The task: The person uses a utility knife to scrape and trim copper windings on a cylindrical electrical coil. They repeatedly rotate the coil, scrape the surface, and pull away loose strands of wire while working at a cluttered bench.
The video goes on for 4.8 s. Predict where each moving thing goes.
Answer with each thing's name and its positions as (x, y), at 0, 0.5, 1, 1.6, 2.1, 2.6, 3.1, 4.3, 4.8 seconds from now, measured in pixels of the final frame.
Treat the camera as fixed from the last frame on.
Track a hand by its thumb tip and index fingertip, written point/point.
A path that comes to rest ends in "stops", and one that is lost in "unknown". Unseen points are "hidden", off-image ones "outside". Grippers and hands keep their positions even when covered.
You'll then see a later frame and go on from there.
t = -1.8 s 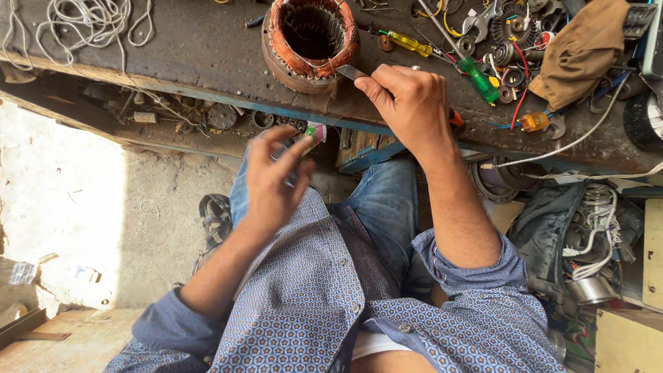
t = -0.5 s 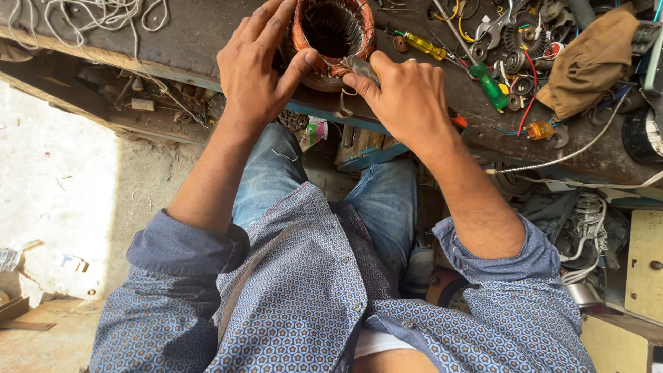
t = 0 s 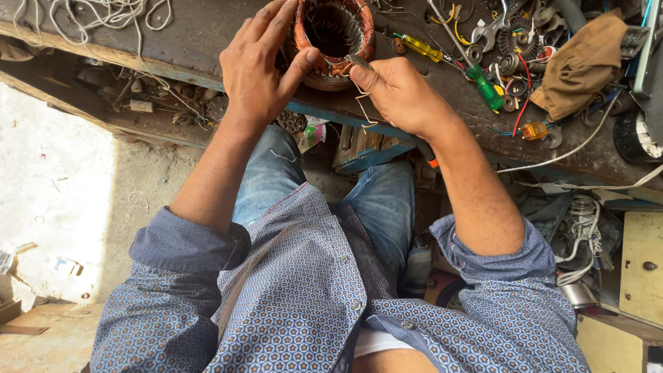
orange and black utility knife: (394, 112) (366, 103) (357, 170) (353, 197) (357, 193) (355, 194) (367, 122) (368, 113) (367, 115)
knotted beige binding thread: (364, 107) (342, 109) (337, 103) (365, 102) (378, 36) (386, 39) (384, 36) (376, 62) (377, 53)
left hand: (320, 50)/outside (319, 50)/outside (314, 52)/outside (334, 73)/(345, 60) (343, 37)/(344, 33) (348, 46)/(345, 43) (349, 45)/(348, 41) (339, 33)/(334, 25) unknown
right hand: (354, 70)/(376, 104) (345, 79)/(362, 105) (345, 109)/(339, 143) (356, 181)/(335, 171) (357, 184)/(351, 167) (346, 196)/(346, 168) (361, 122)/(359, 104) (355, 118)/(356, 109) (355, 121)/(361, 104)

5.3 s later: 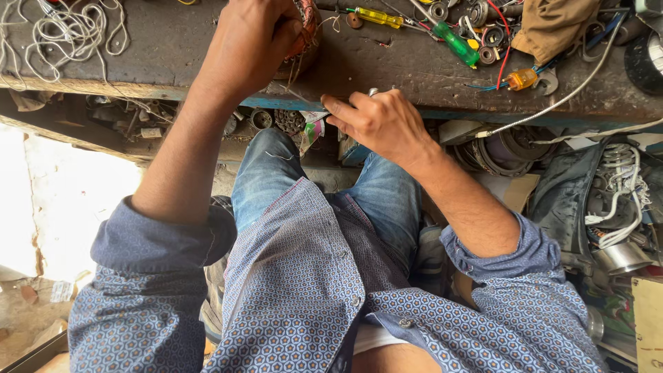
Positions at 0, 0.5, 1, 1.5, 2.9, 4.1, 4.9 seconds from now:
cylindrical copper-wound coil: (290, 29) (275, 22) (275, 28) (275, 28) (282, 30) (291, 39) (287, 62)
orange and black utility knife: (337, 112) (340, 120) (390, 172) (396, 176) (395, 184) (384, 181) (381, 183)
knotted beige binding thread: (329, 23) (324, 34) (308, 78) (293, 92) (280, 95) (309, 77) hidden
left hand: (294, 21)/(289, 19) (296, 80)/(288, 69) (313, 137)/(305, 127) (299, 148)/(282, 155) (283, 43)/(281, 42) (310, 28)/(305, 22) (277, 91)/(274, 83)
right hand: (330, 123)/(326, 101) (322, 120)/(321, 95) (378, 170)/(384, 156) (385, 178)/(391, 165) (384, 186)/(389, 173) (372, 182)/(380, 165) (370, 184)/(374, 171)

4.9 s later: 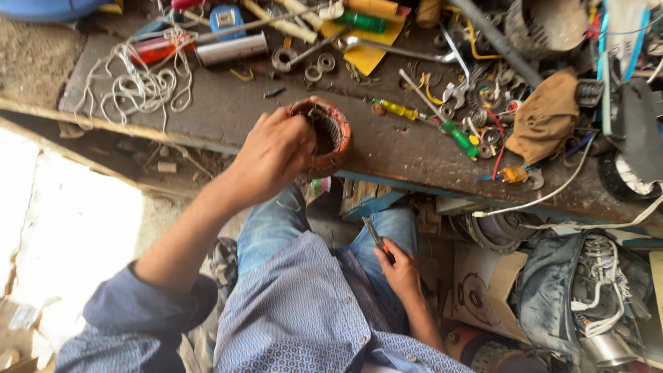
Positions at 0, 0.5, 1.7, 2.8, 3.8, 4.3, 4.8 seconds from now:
cylindrical copper-wound coil: (319, 135) (316, 138) (308, 139) (307, 143) (344, 185) (331, 124) (322, 79)
orange and black utility knife: (381, 245) (383, 245) (382, 244) (382, 242) (387, 237) (396, 239) (399, 240)
knotted beige binding thread: hidden hidden (304, 162) (286, 186) hidden hidden hidden
left hand: (306, 156)/(305, 149) (306, 158)/(335, 131) (307, 145)/(299, 130) (260, 220)/(263, 201) (422, 83)/(399, 89) unknown
right hand: (371, 245)/(375, 232) (373, 244)/(379, 231) (372, 243)/(376, 231) (373, 242)/(379, 229) (379, 236)/(382, 228) (385, 232)/(387, 223) (389, 238)/(393, 228)

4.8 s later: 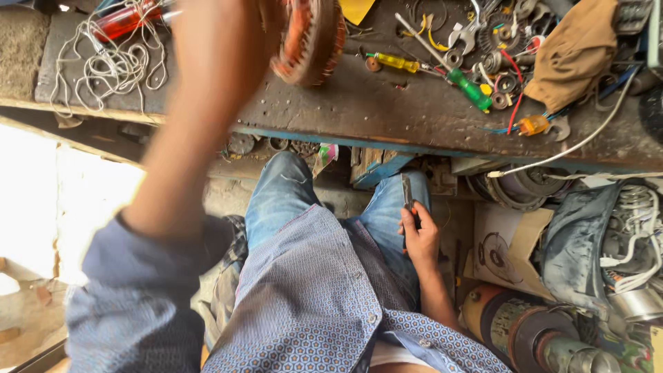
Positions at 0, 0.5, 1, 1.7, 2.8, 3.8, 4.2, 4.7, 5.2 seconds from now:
cylindrical copper-wound coil: (308, 36) (309, 59) (273, 87) (296, 87) (324, 95) (328, 93) stops
orange and black utility knife: (410, 205) (398, 205) (403, 205) (397, 205) (354, 151) (361, 148) (359, 144) (359, 139) (358, 138)
knotted beige binding thread: hidden (260, 52) (257, 130) (290, 141) (311, 139) (318, 140) stops
left hand: (282, 28)/(264, 36) (239, 15)/(265, 63) (298, 148)/(286, 153) (309, 128)/(268, 68) (286, 127)/(284, 140) (325, 136)/(318, 138) (335, 136)/(319, 149) (339, 132)/(316, 147) (343, 130)/(312, 145)
right hand: (399, 204)/(404, 194) (388, 202)/(393, 191) (391, 202)/(395, 190) (385, 201)/(389, 189) (348, 153)/(350, 150) (342, 143)/(354, 144) (338, 135)/(359, 143) (340, 133)/(360, 135) (347, 138)/(369, 143)

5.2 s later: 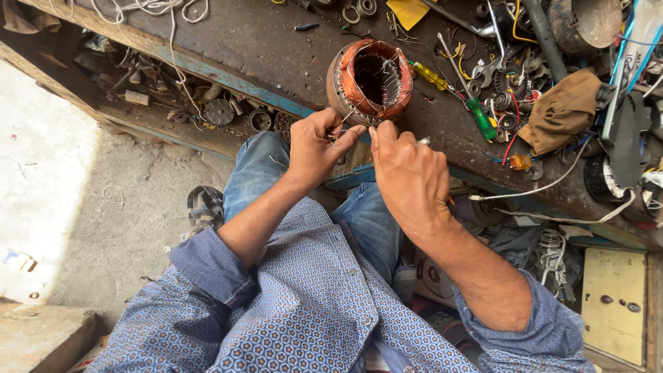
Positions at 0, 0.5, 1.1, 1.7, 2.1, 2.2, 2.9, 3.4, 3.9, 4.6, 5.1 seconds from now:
orange and black utility knife: (381, 137) (392, 140) (378, 214) (357, 219) (375, 203) (379, 193) (364, 197) (373, 188) (374, 220) (389, 261) (379, 262)
knotted beige binding thread: (340, 126) (288, 153) (316, 107) (356, 41) (353, 45) (354, 51) (354, 57) (352, 56) (363, 43) (382, 22) (356, 44)
short beige thread piece: hidden hidden hidden hidden hidden hidden hidden hidden hidden (388, 34) (375, 129)
left hand: (367, 125)/(332, 132) (314, 143)/(297, 140) (311, 168)/(301, 160) (355, 113)/(359, 100) (363, 112)/(356, 103) (364, 122)/(360, 100) (361, 125)/(363, 96) (361, 119)/(363, 96) (373, 96)/(373, 91) (390, 83)/(397, 76) (357, 158)/(356, 154)
right hand: (370, 134)/(390, 144) (380, 139)/(397, 153) (374, 205)/(374, 225) (353, 215)/(353, 229) (369, 198)/(363, 209) (373, 188)/(368, 199) (377, 161)/(356, 191) (381, 150)/(372, 188) (381, 182)/(369, 214) (402, 226)/(386, 242) (389, 223)/(379, 232)

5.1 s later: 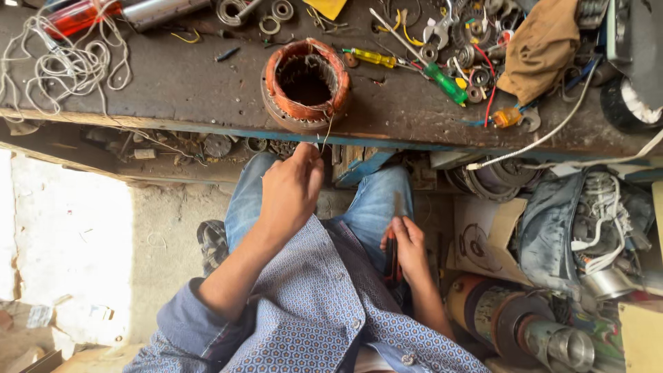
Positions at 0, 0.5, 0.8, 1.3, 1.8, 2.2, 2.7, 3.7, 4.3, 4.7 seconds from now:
orange and black utility knife: (392, 254) (397, 164) (384, 136) (392, 132) (391, 130) (394, 127) (400, 121) (389, 160) (370, 174) (380, 164)
knotted beige binding thread: (229, 72) (213, 101) (183, 61) (175, 61) (175, 61) (175, 61) (175, 61) (175, 61) hidden hidden
short beige thread piece: (327, 131) (295, 109) (272, 94) (229, 66) (229, 66) (229, 66) hidden hidden hidden hidden
left hand: (324, 162)/(321, 158) (286, 135)/(277, 115) (277, 81)/(249, 53) (287, 89)/(256, 67) (288, 92)/(260, 78) (296, 96)/(261, 82) (312, 136)/(268, 86) (311, 141)/(264, 85) (303, 129)/(258, 71) (294, 135)/(317, 110)
right hand: (393, 212)/(385, 223) (390, 158)/(390, 176) (367, 124)/(392, 143) (371, 122)/(400, 137) (368, 122)/(399, 136) (372, 120)/(399, 134) (374, 119)/(399, 136) (347, 122)/(370, 154) (346, 119)/(353, 157) (383, 95)/(374, 128)

